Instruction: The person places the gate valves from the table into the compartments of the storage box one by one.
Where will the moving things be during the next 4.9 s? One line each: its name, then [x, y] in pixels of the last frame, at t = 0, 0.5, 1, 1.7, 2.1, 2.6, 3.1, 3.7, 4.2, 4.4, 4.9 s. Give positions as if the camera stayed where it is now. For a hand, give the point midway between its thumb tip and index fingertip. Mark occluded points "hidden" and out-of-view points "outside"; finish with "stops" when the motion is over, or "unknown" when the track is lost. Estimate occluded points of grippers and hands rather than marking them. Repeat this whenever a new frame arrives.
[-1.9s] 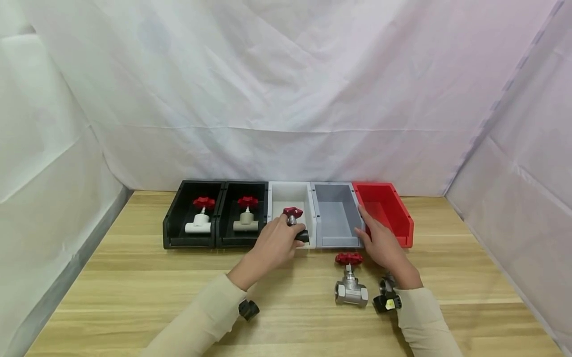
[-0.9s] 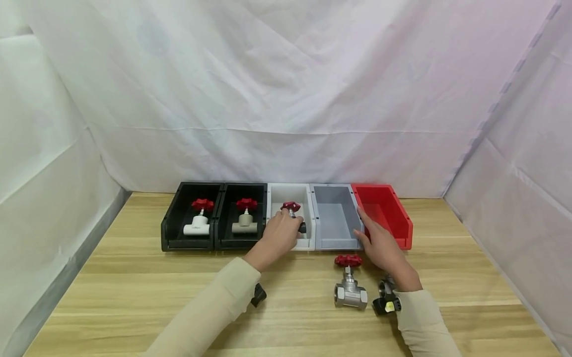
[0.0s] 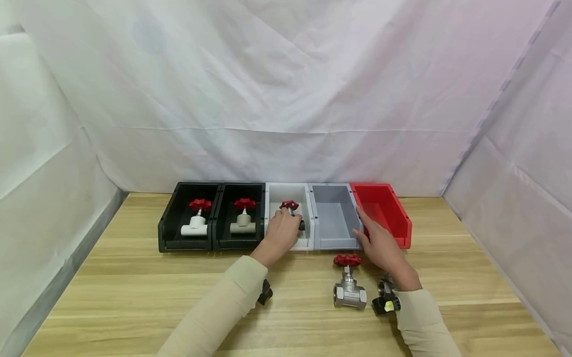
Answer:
left hand: [298, 226] [298, 227] [296, 223] [296, 222] [296, 222] [296, 221] [297, 221] [298, 214] [275, 212] [272, 224] [269, 233]

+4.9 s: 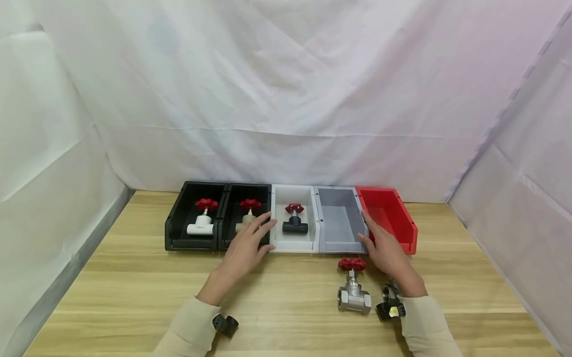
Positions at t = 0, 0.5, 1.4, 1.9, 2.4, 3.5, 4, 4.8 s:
right hand: [362, 227] [362, 227] [363, 227] [374, 223] [368, 241] [349, 285] [345, 296] [343, 301]

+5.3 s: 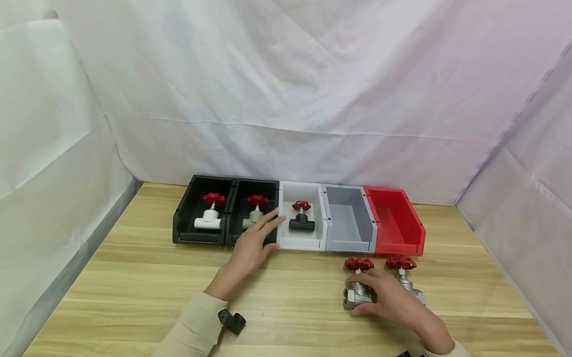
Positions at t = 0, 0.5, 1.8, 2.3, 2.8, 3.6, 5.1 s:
silver gate valve with red handwheel: [359, 289] [358, 287] [355, 288] [356, 283] [355, 282] [363, 259] [350, 215]
right hand: [350, 300] [349, 300] [348, 300] [348, 295] [349, 294] [357, 271] [345, 226]

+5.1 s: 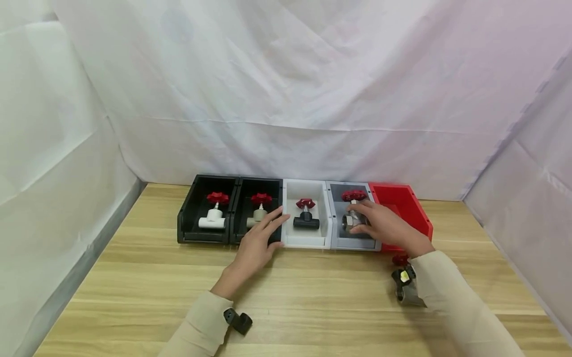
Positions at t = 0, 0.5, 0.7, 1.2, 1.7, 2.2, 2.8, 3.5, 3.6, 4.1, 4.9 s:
right hand: [350, 224] [345, 222] [343, 223] [340, 226] [340, 226] [341, 226] [344, 223] [360, 235] [363, 238] [377, 253] [400, 272]

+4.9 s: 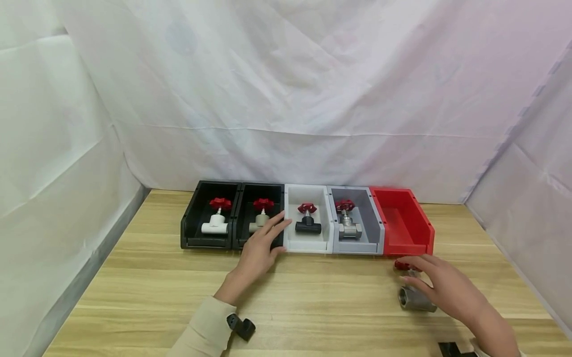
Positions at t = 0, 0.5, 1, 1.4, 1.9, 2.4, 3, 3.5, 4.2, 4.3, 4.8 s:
silver gate valve with red handwheel: [415, 288] [415, 288] [415, 287] [415, 287] [415, 287] [414, 287] [414, 287] [415, 285] [416, 277] [415, 276] [416, 261]
right hand: [402, 275] [411, 285] [409, 292] [406, 299] [406, 299] [407, 299] [407, 300] [408, 299] [410, 291] [409, 289] [410, 274]

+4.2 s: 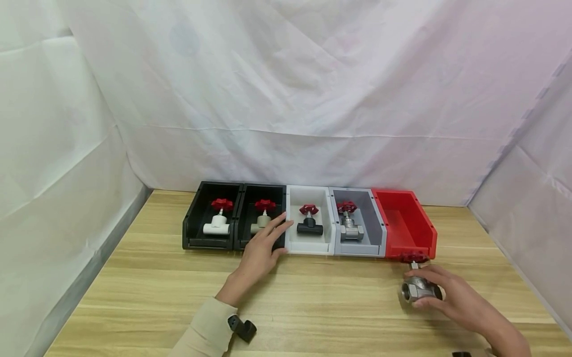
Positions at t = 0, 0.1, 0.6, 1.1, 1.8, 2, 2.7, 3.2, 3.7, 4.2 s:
silver gate valve with red handwheel: [418, 281] [417, 280] [418, 264] [420, 253] [415, 233] [412, 230] [402, 225] [397, 225] stops
right hand: [412, 293] [411, 292] [412, 277] [414, 263] [410, 245] [408, 240] [398, 234] [393, 233] stops

